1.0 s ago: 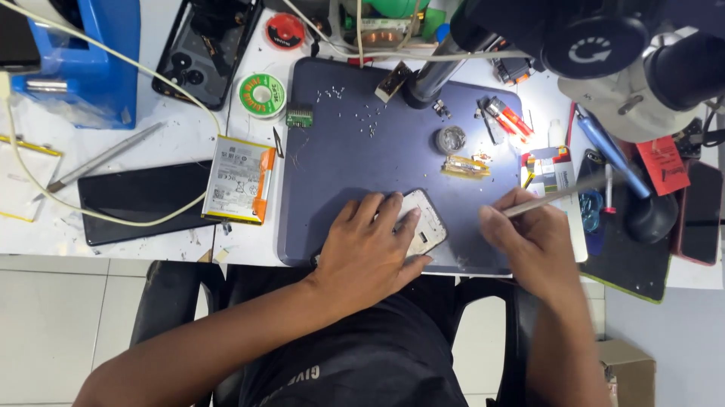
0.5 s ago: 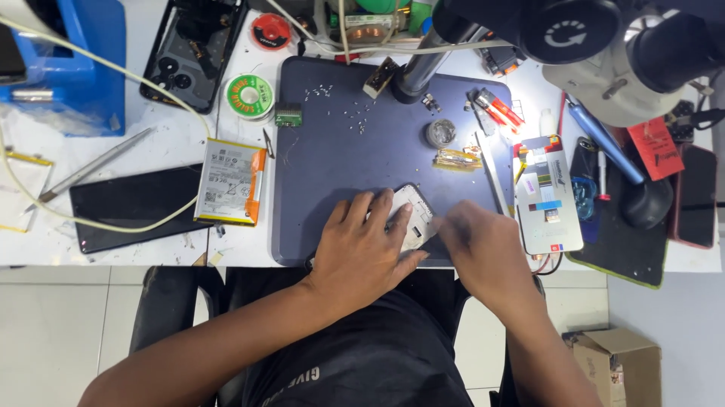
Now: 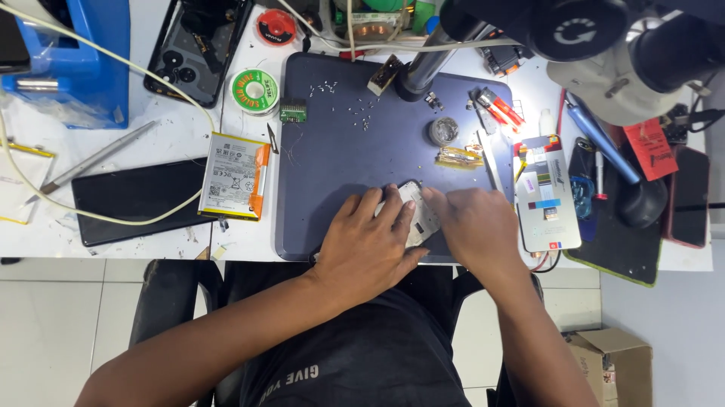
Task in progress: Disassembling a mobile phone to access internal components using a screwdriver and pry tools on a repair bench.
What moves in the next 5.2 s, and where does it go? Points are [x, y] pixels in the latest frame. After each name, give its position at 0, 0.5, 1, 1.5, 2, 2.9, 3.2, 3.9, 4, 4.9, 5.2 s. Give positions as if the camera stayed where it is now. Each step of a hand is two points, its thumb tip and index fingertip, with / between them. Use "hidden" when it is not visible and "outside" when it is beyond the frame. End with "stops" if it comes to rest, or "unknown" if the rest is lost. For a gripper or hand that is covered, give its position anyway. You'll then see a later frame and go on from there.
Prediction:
long thin metal pry tool: [492, 172] [492, 172] [492, 172] [492, 172] [492, 172] [492, 172] [492, 172] [492, 172] [492, 172] [533, 187] [592, 218]
right hand: [422, 186]/[445, 219] [428, 196]/[443, 213] [424, 192]/[444, 212] [424, 207]/[429, 209] [427, 214]/[434, 222] [430, 209]/[431, 210] [440, 216]/[439, 221] [439, 204]/[442, 216] [436, 202]/[441, 212] [529, 209]/[529, 221] [487, 230]/[494, 227]

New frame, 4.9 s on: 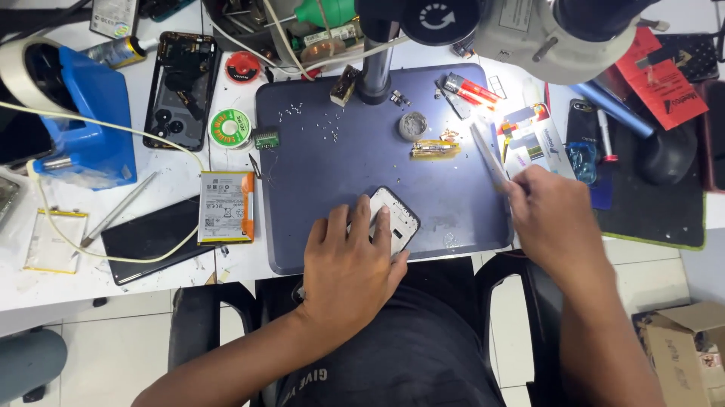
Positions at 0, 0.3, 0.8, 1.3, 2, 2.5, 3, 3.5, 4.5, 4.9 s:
opened phone chassis with silver inner plate: [392, 230] [389, 230] [388, 232] [389, 230] [387, 231] [376, 229] [376, 250] [389, 263] stops
long thin metal pry tool: [495, 166] [539, 191] [447, 230] [430, 227] [400, 217] [397, 221] [450, 203] [433, 223] [393, 226] [413, 194]
left hand: [405, 251]/[384, 212] [409, 246]/[380, 211] [408, 246]/[377, 208] [404, 243]/[376, 206] [400, 243]/[371, 207] [399, 237]/[369, 208] [400, 241]/[363, 207] [392, 233]/[368, 205] stops
right hand: [515, 187]/[520, 200] [462, 218]/[469, 213] [423, 220]/[411, 208] [408, 211]/[393, 209] [388, 201]/[373, 198] [387, 199]/[369, 196] [435, 189]/[418, 186] [409, 203]/[398, 197] [395, 197]/[386, 194] [398, 190]/[389, 192]

